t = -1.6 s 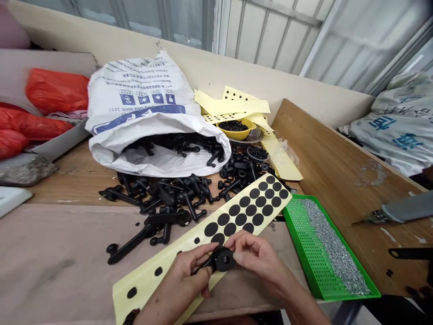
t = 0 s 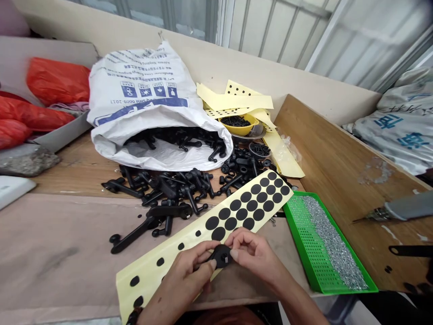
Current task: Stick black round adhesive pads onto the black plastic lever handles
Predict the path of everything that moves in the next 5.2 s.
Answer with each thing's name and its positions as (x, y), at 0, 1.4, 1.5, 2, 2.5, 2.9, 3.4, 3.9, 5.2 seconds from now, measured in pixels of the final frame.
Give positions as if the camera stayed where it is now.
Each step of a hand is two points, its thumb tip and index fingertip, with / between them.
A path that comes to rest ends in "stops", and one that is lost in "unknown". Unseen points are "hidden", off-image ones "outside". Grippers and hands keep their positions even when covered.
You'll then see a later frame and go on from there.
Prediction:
black plastic lever handle: (168, 211) (168, 211) (168, 211) (168, 211) (168, 211) (180, 210) (192, 232) (201, 237) (200, 237)
black round adhesive pad: (212, 223) (212, 223) (212, 223) (212, 223) (210, 225) (208, 234) (219, 229) (216, 231) (215, 231)
left hand: (221, 258)/(225, 247) (184, 262)/(199, 248) (195, 245)/(209, 235) (201, 235)/(210, 228) (202, 237)/(210, 231) (168, 216)/(181, 204) (201, 229)/(201, 220) (206, 241)/(212, 220) (210, 231)/(212, 223)
right hand: (233, 256)/(238, 256) (223, 223)/(217, 225) (223, 224)/(217, 225) (221, 222)/(216, 224) (218, 226)/(217, 230) (220, 232)/(219, 235) (230, 227)/(233, 232) (225, 230)/(229, 236) (223, 232)/(228, 236)

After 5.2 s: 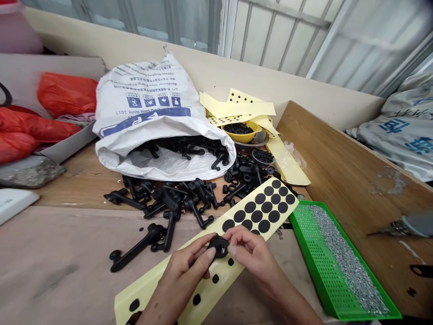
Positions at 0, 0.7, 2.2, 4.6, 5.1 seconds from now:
black plastic lever handle: (204, 253) (202, 260) (202, 270) (239, 277) hidden
black round adhesive pad: (220, 246) (216, 247) (213, 259) (245, 260) hidden
left hand: (215, 248)/(216, 237) (214, 258)/(209, 243) (212, 269)/(206, 246) unknown
right hand: (229, 250)/(235, 253) (223, 252)/(229, 255) (212, 270)/(206, 252) (242, 264)/(258, 267) (237, 252)/(235, 247)

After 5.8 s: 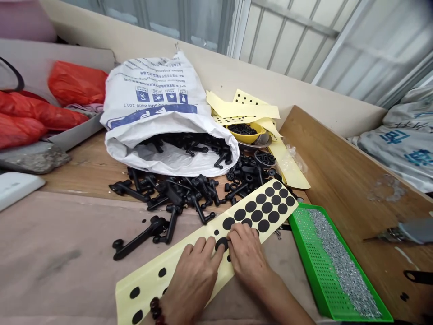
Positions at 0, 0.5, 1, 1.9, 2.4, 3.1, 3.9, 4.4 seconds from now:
black plastic lever handle: (139, 240) (139, 240) (139, 240) (128, 231) (159, 246) (207, 270) stops
black round adhesive pad: (221, 244) (221, 244) (222, 245) (230, 246) (227, 252) (226, 253) (224, 255) (222, 254)
left hand: (205, 261)/(223, 249) (208, 259)/(222, 248) (210, 258)/(221, 248) (144, 222)/(143, 217) unknown
right hand: (235, 241)/(229, 245) (233, 240)/(229, 245) (233, 248)/(230, 248) (240, 248)/(245, 251) (241, 250)/(244, 255) (240, 252)/(244, 258) (235, 253)/(240, 258) (233, 255)/(238, 258)

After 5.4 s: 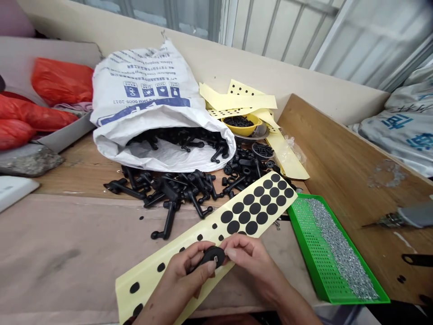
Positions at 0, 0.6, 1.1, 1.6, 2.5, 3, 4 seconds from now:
black plastic lever handle: (198, 266) (187, 291) hidden hidden hidden hidden hidden
black plastic lever handle: (168, 219) (168, 219) (168, 219) (168, 219) (168, 219) (164, 215) (210, 251)
black round adhesive pad: (214, 256) (198, 279) hidden hidden hidden hidden hidden
black round adhesive pad: hidden (238, 241) (238, 241) (238, 241) (237, 243) (234, 255) (228, 244)
left hand: (219, 260)/(218, 248) (198, 293)/(203, 270) outside/(175, 302) (236, 272)/(236, 250) (226, 258)/(231, 245) (166, 216)/(169, 206) (215, 252)/(220, 234)
right hand: (229, 252)/(225, 257) (199, 274)/(188, 276) (247, 242)/(245, 236) (249, 241)/(241, 239) (246, 247)/(243, 255) (246, 254)/(248, 257) (241, 243)/(244, 248)

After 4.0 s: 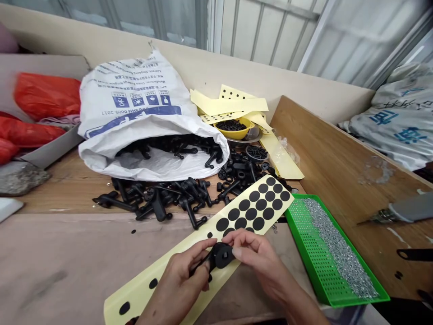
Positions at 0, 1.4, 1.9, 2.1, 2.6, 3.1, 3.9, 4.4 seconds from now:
black plastic lever handle: (206, 262) (204, 267) (205, 271) (201, 271) (193, 290) hidden hidden hidden
black round adhesive pad: (223, 255) (221, 258) (217, 267) (214, 265) (203, 269) hidden hidden hidden
left hand: (210, 263)/(216, 243) (214, 261)/(218, 248) (222, 262)/(224, 257) (221, 261)/(219, 257) (206, 268)/(205, 259) outside/(147, 311) (230, 260)/(229, 243) (229, 257)/(230, 244)
right hand: (235, 252)/(239, 257) (229, 256)/(234, 260) (225, 266)/(229, 274) (232, 264)/(225, 270) (210, 270)/(187, 267) (237, 237)/(231, 233) (239, 235)/(234, 240) (239, 240)/(235, 246)

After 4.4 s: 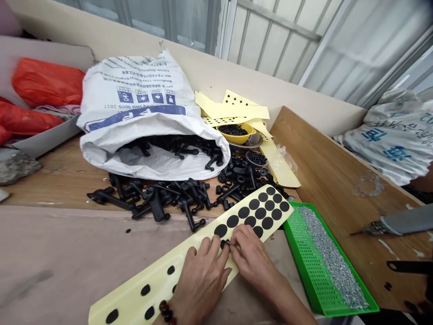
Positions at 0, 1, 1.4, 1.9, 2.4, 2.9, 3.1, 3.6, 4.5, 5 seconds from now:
black plastic lever handle: (189, 217) (183, 233) (202, 254) (206, 258) (206, 263) (205, 264) (205, 264) (205, 272) (204, 297) hidden
black round adhesive pad: (225, 244) (239, 243) (235, 249) (228, 253) (226, 256) (223, 258) (223, 258) (220, 268) (212, 286) hidden
left hand: (226, 263)/(227, 249) (185, 236)/(184, 220) (203, 258)/(208, 257) (218, 258)/(220, 244) (217, 262)/(218, 246) (218, 259)/(219, 248) (218, 261)/(220, 249) (224, 261)/(222, 261) (214, 303)/(218, 275) outside
right hand: (237, 245)/(233, 251) (248, 245)/(252, 247) (244, 250)/(248, 251) (239, 254)/(242, 257) (236, 254)/(240, 257) (234, 255)/(237, 258) (232, 256)/(236, 258) (229, 267)/(232, 268) (213, 273)/(201, 277) (225, 237)/(223, 227)

